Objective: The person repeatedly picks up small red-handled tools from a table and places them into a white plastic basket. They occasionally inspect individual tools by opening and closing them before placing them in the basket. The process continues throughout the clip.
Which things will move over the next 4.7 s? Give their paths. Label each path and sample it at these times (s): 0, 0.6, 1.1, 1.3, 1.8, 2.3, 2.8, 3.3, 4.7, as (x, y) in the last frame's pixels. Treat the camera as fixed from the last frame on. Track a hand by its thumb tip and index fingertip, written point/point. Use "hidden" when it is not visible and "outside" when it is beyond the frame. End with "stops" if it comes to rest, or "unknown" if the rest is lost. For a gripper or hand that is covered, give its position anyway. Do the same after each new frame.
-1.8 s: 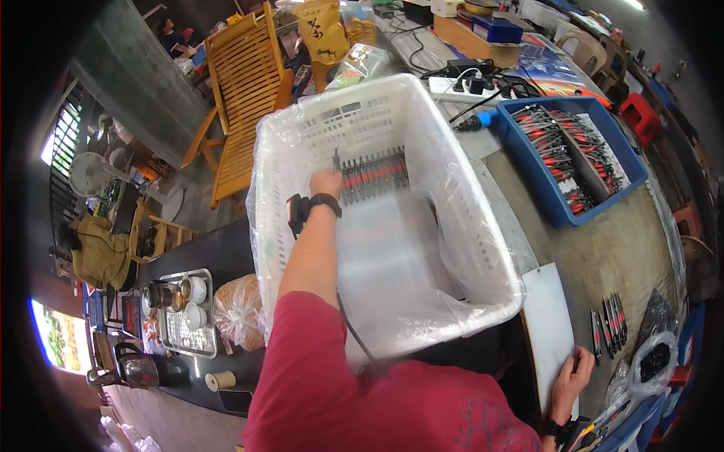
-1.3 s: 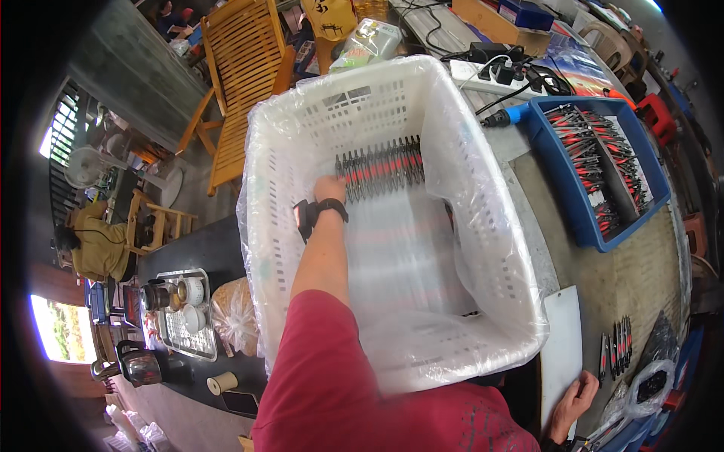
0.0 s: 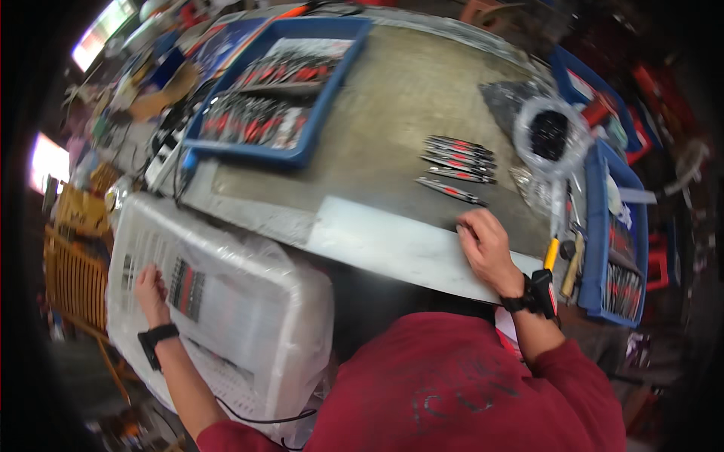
red and grey drawing compass: (449, 190) (441, 187) (425, 223) (418, 260) (386, 278) (153, 256) (184, 309) (192, 312) (189, 314)
left hand: (151, 264)/(154, 268) (163, 236)/(169, 235) (344, 247)/(351, 223) (379, 276)/(382, 262) (366, 298)/(354, 294) (155, 265)/(158, 266) (186, 311)/(189, 314) (193, 312)/(195, 317) (187, 315)/(192, 316)
right hand: (467, 229)/(466, 221) (474, 205)/(478, 198) (481, 224)/(485, 223) (462, 252)/(470, 251) (435, 265)/(440, 253) (441, 235)/(439, 228) (446, 231)/(443, 224) (454, 227)/(449, 222) (458, 226)/(454, 222)

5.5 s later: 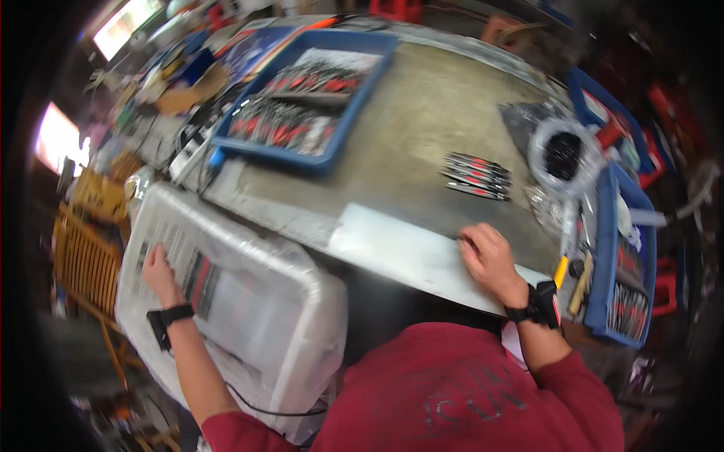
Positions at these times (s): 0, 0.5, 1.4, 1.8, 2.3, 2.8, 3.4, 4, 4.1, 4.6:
red and grey drawing compass: (475, 191) (469, 191) (461, 183) (417, 233) (239, 188) (171, 279) (198, 311) stops
left hand: (160, 246)/(162, 244) (205, 201)/(210, 193) (264, 209)/(267, 202) (380, 249)/(391, 221) (225, 209)/(222, 195) (172, 284)/(175, 287) (199, 310)/(202, 314) stops
right hand: (469, 244)/(467, 236) (502, 192)/(504, 185) (497, 191)/(500, 189) (479, 235)/(486, 231) (458, 239)/(461, 210) (462, 242)/(458, 229) (471, 239)/(466, 229) stops

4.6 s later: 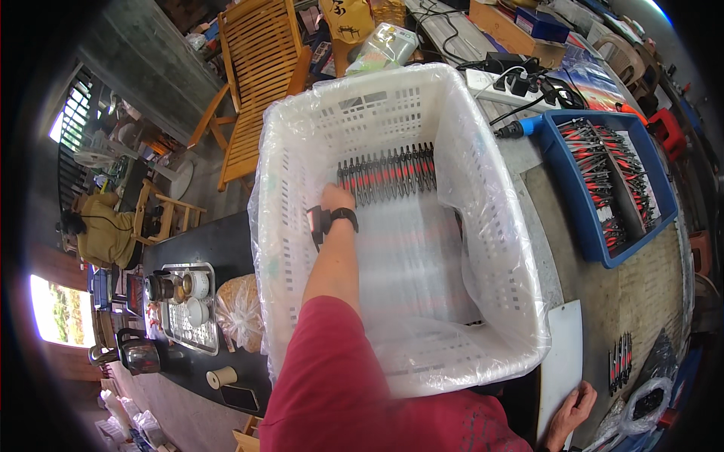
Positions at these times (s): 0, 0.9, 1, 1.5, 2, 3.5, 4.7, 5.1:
red and grey drawing compass: (611, 373) (611, 373) (611, 373) (611, 373) (611, 373) (574, 387) (593, 380) (589, 400)
left hand: (342, 187)/(338, 188) (341, 188)/(337, 192) (342, 185)/(336, 188) (436, 141)/(434, 138) (561, 346)/(563, 334) (576, 396)/(586, 390) (589, 405)/(577, 399) (597, 441)/(593, 418)
right hand: (578, 394)/(583, 386) (571, 396)/(577, 387) (570, 396)/(577, 387) (566, 389)/(575, 381) (576, 396)/(585, 392) (589, 417)/(599, 412) (581, 419)/(579, 417) (571, 432)/(564, 428)

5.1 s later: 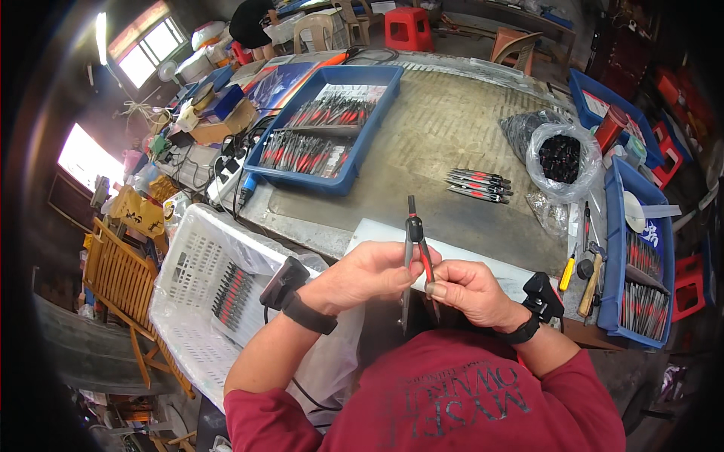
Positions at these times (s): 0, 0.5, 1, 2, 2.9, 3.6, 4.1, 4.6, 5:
red and grey drawing compass: (416, 255) (415, 260) (414, 258) (412, 266) (263, 205) (205, 314) (221, 324) stops
left hand: (421, 272)/(437, 258) (423, 275)/(430, 270) (421, 266)/(416, 276) (410, 283)/(430, 279) (268, 208)/(279, 209) (207, 311)/(210, 320) (226, 323)/(224, 326) stops
right hand: (433, 288)/(425, 293) (420, 297)/(409, 292) (424, 288)/(420, 289) (434, 299)/(428, 301) (458, 256)/(451, 254) (476, 246)/(476, 250) (482, 249)/(484, 247) (477, 250)/(480, 246) (493, 244)/(493, 247)

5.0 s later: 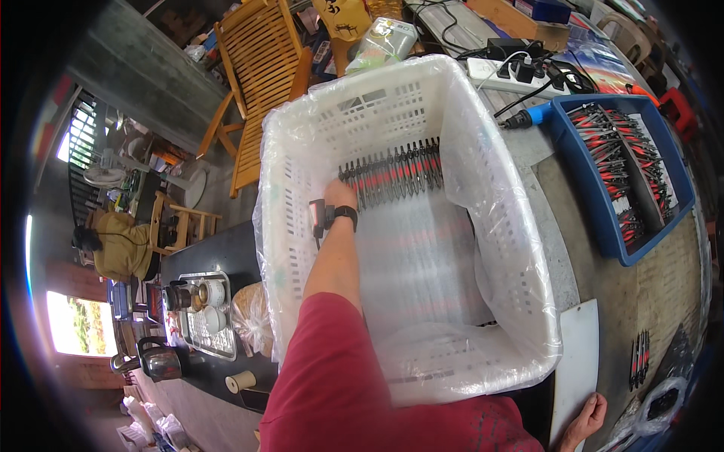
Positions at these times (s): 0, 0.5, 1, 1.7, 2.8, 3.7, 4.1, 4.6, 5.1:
red and grey drawing compass: (637, 360) (637, 360) (637, 360) (637, 358) (627, 413) (615, 408) (614, 408) (617, 421) (610, 429)
left hand: (345, 183)/(342, 186) (346, 184)/(341, 186) (349, 174)/(342, 175) (458, 94)/(449, 116) (615, 399)/(625, 393) (609, 408)/(596, 405) (603, 409)/(591, 406) (608, 433)/(608, 419) outside/(603, 426)
right hand: (596, 398)/(592, 397) (592, 399)/(593, 397) (587, 401)/(587, 399) (631, 377)/(635, 378) (631, 424)/(636, 425) (596, 422)/(592, 416) (596, 427)/(594, 423) (593, 438)/(589, 433) (584, 441)/(577, 437)

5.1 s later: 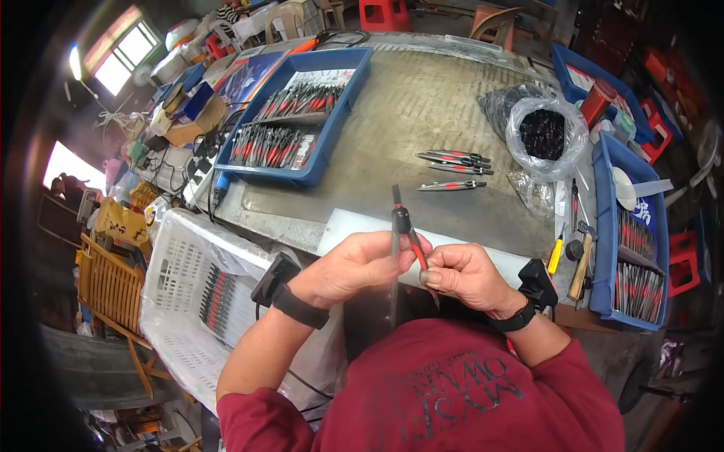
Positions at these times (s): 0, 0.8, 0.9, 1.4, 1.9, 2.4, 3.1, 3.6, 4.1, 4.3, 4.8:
red and grey drawing compass: (404, 245) (405, 249) (404, 248) (403, 245) (393, 240) (257, 219) (192, 317) (213, 328) stops
left hand: (406, 266)/(425, 247) (413, 255)/(418, 256) (413, 255)/(419, 255) (409, 243)/(417, 248) (401, 248)/(408, 246) (261, 215)/(272, 216) (192, 316)/(192, 319) (214, 330)/(217, 331) (213, 328)/(217, 329) (213, 328)/(215, 329) (221, 319)/(220, 328)
right hand: (427, 276)/(419, 281) (413, 274)/(407, 282) (413, 274)/(406, 281) (411, 269)/(402, 275) (406, 269)/(398, 273) (440, 236)/(439, 242) (451, 230)/(454, 238) (461, 228)/(465, 235) (453, 234)/(458, 237) stops

